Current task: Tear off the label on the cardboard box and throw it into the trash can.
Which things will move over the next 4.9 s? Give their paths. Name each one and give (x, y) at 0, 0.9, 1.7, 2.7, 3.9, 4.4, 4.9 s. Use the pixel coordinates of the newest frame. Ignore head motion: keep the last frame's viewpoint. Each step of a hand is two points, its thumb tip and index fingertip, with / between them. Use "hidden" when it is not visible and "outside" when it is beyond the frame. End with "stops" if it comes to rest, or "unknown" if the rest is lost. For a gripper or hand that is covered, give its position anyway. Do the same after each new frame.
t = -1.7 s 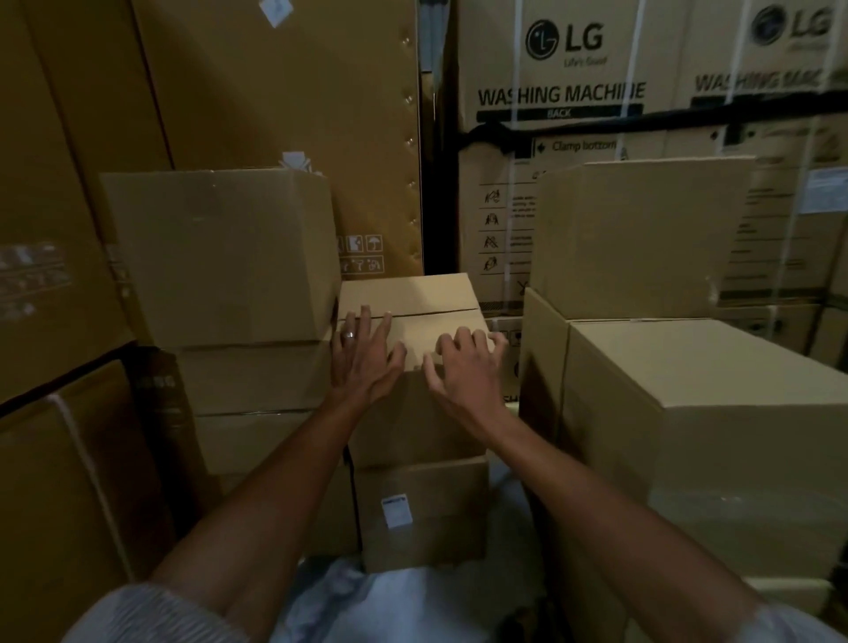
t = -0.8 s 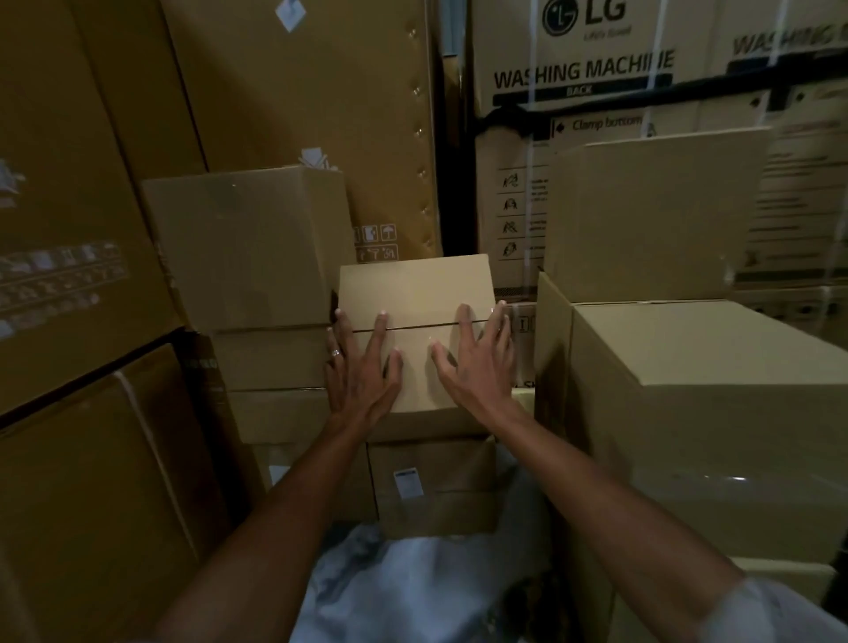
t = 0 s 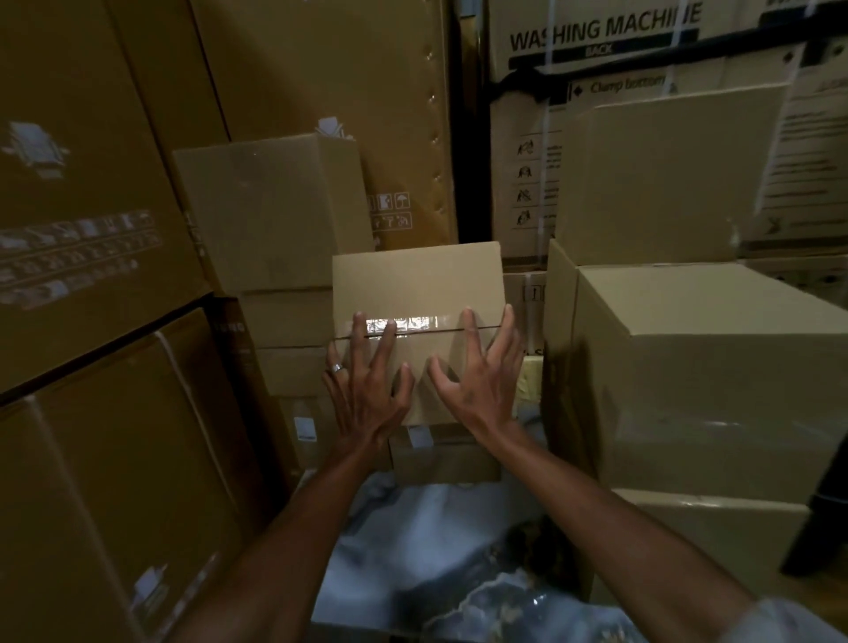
taped brown cardboard box: (420, 334) (436, 480) (465, 521) (438, 509) (437, 506) (435, 505) (415, 508)
left hand: (404, 368)/(389, 324) (407, 492)/(393, 452) (448, 499)/(431, 475) (507, 561)/(499, 504) (489, 559)/(459, 495) (535, 536)/(490, 490) (466, 573)/(452, 508)
right hand: (434, 358)/(472, 313) (435, 476)/(475, 438) (477, 486)/(500, 476) (490, 469)/(488, 457) (469, 432)/(480, 459) (473, 451)/(472, 437) (477, 462)/(473, 452)

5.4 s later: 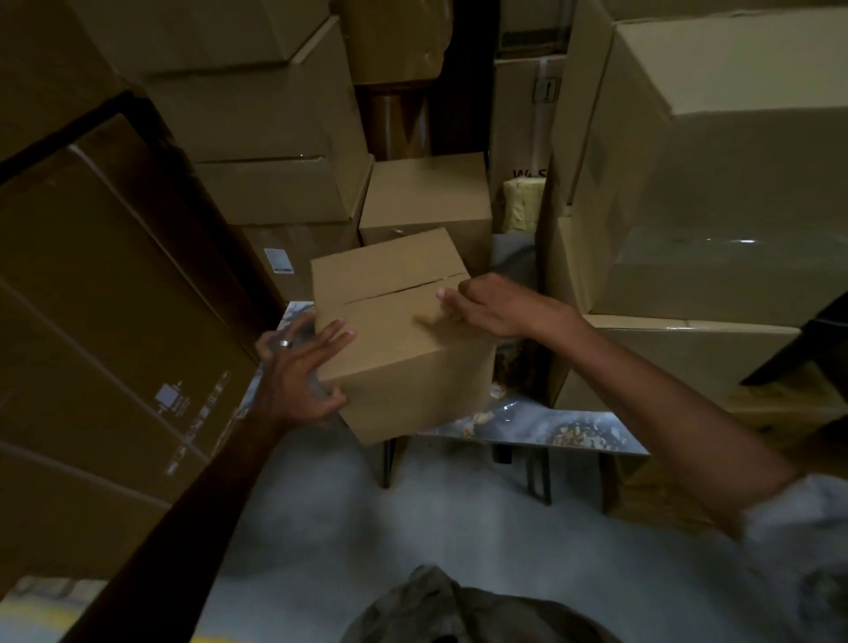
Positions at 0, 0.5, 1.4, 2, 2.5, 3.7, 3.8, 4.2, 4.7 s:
taped brown cardboard box: (404, 331) (391, 326) (383, 340) (387, 334) (412, 348) (407, 331) (406, 329) (403, 334) (404, 368)
left hand: (343, 390)/(349, 329) (478, 362)/(434, 313) (353, 399)/(358, 340) (391, 360)/(364, 324) (412, 427)/(388, 368) (380, 351)/(380, 303) (384, 347)/(385, 314) (386, 393)/(382, 347) (407, 460)/(382, 410)
right hand: (440, 289)/(464, 320) (451, 264)/(444, 255) (459, 316)/(435, 318) (415, 328)/(410, 299) (435, 403)/(451, 351) (417, 327)/(418, 311) (412, 321)/(420, 313) (410, 370)/(413, 336) (417, 449)/(413, 400)

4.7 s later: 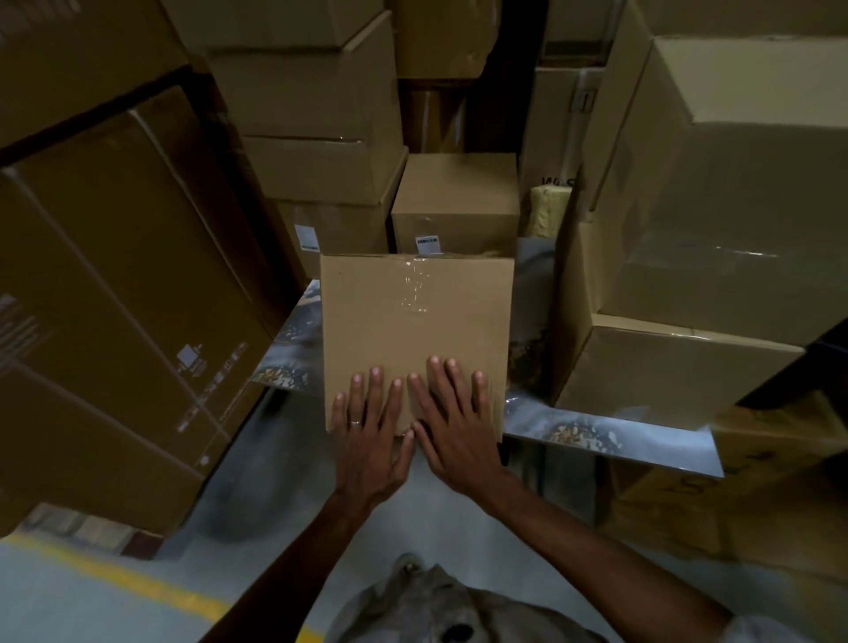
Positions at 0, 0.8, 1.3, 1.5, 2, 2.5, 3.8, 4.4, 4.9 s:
taped brown cardboard box: (416, 345) (425, 316) (429, 310) (428, 311) (414, 313) (421, 314) (421, 321) stops
white barcode label with tape: hidden (400, 221) (400, 221) (400, 221) (400, 221) (400, 221) (400, 221) (414, 234) (416, 238)
left hand: (409, 431)/(391, 382) (413, 411)/(392, 354) (416, 373)/(403, 313) (397, 377)/(391, 311) (414, 370)/(405, 297) (458, 378)/(433, 308) (439, 302)/(436, 277) stops
right hand: (419, 421)/(421, 375) (431, 397)/(427, 374) (447, 308)/(460, 286) (431, 319)/(451, 288) (422, 310)/(424, 315) (449, 305)/(454, 297) (492, 301)/(491, 298) (474, 256)/(474, 276) (488, 261)/(481, 266)

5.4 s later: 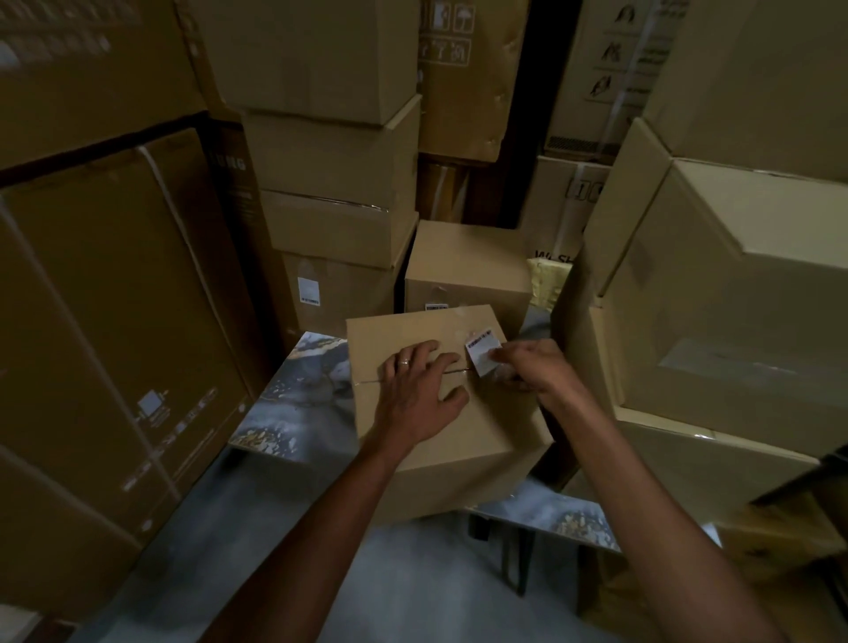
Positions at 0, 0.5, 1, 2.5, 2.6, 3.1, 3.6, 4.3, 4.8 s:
white barcode label with tape: (485, 353) (477, 328) (494, 335) outside outside outside outside outside hidden
left hand: (462, 390)/(455, 357) (465, 390)/(454, 363) (482, 397)/(473, 359) (806, 572)/(788, 507) (811, 567)/(798, 504) (780, 538)/(774, 488) (754, 547)/(748, 502) (759, 553)/(749, 512) (752, 530)/(760, 492)
right hand: (490, 354)/(490, 353) (498, 341)/(495, 343) (507, 387)/(507, 384) outside outside outside outside/(844, 387) (847, 381)/outside outside

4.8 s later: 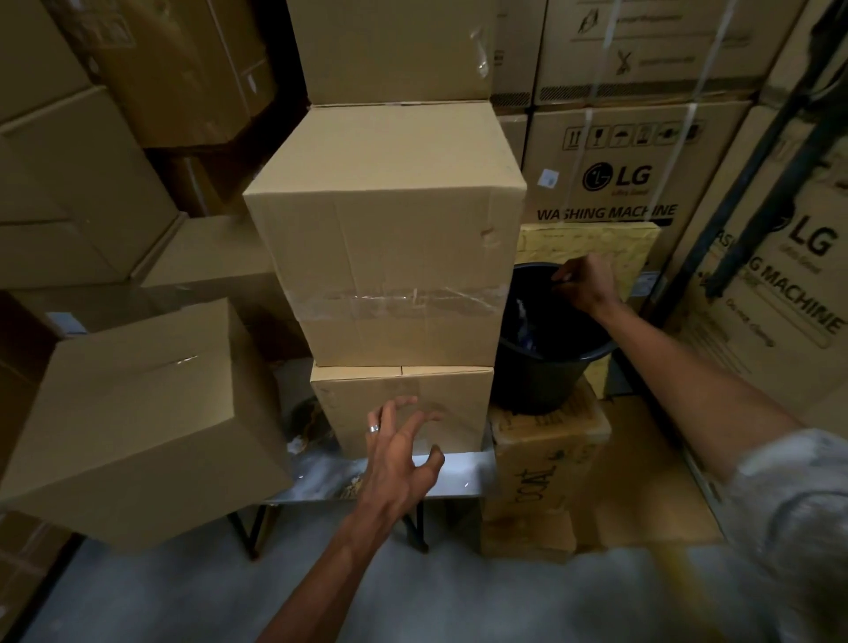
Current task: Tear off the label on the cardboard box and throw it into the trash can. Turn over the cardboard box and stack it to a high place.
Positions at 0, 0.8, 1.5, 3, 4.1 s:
taped brown cardboard box: (152, 418) (152, 418) (152, 418) (154, 430) outside
left hand: (437, 450)/(440, 413) (429, 442)/(407, 380) (250, 420)/(228, 376) (107, 438)/(79, 406) outside
right hand: (558, 289)/(560, 283) (537, 325)/(528, 324) (260, 392)/(245, 403) (113, 419)/(176, 359) outside

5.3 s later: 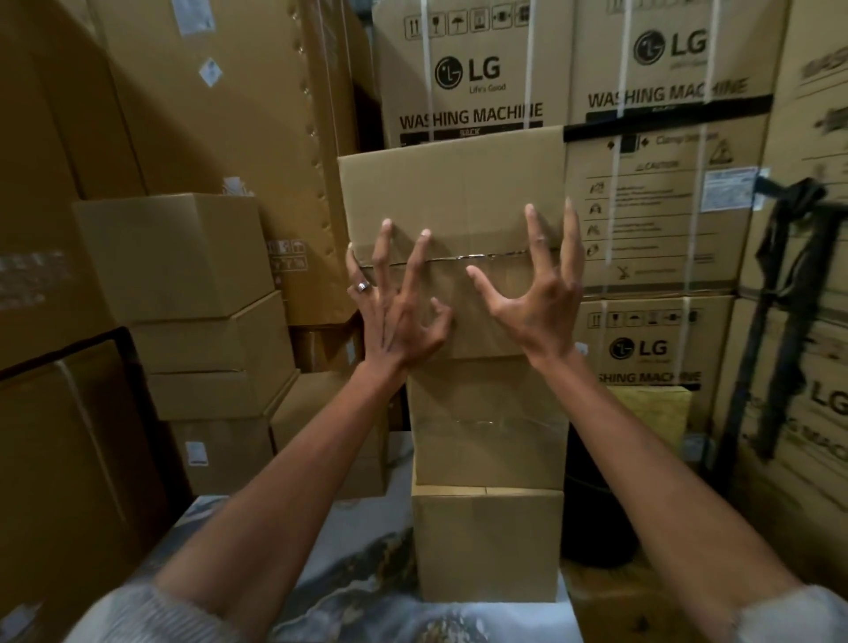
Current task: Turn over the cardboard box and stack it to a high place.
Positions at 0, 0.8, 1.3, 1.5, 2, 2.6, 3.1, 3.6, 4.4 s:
taped brown cardboard box: (461, 252) (483, 253) (505, 251) stops
brown cardboard box with white label: (331, 427) (331, 427) (331, 427) (331, 427) (331, 427) (331, 427) (324, 424) (333, 423) (326, 459)
left hand: (438, 304)/(421, 232) (446, 353)/(444, 279) (405, 377)/(389, 322) (352, 398)/(337, 354) (254, 459)/(254, 430) (243, 470)/(247, 442) (274, 446)/(275, 412) (299, 455)/(297, 411) (294, 549)/(280, 503)
right hand: (476, 261)/(537, 204) (504, 301)/(553, 252) (424, 365)/(447, 317) (372, 395)/(382, 353) (286, 452)/(293, 418) (299, 482)/(317, 444) (310, 445)/(329, 407) (319, 455)/(335, 407) (284, 551)/(316, 504)

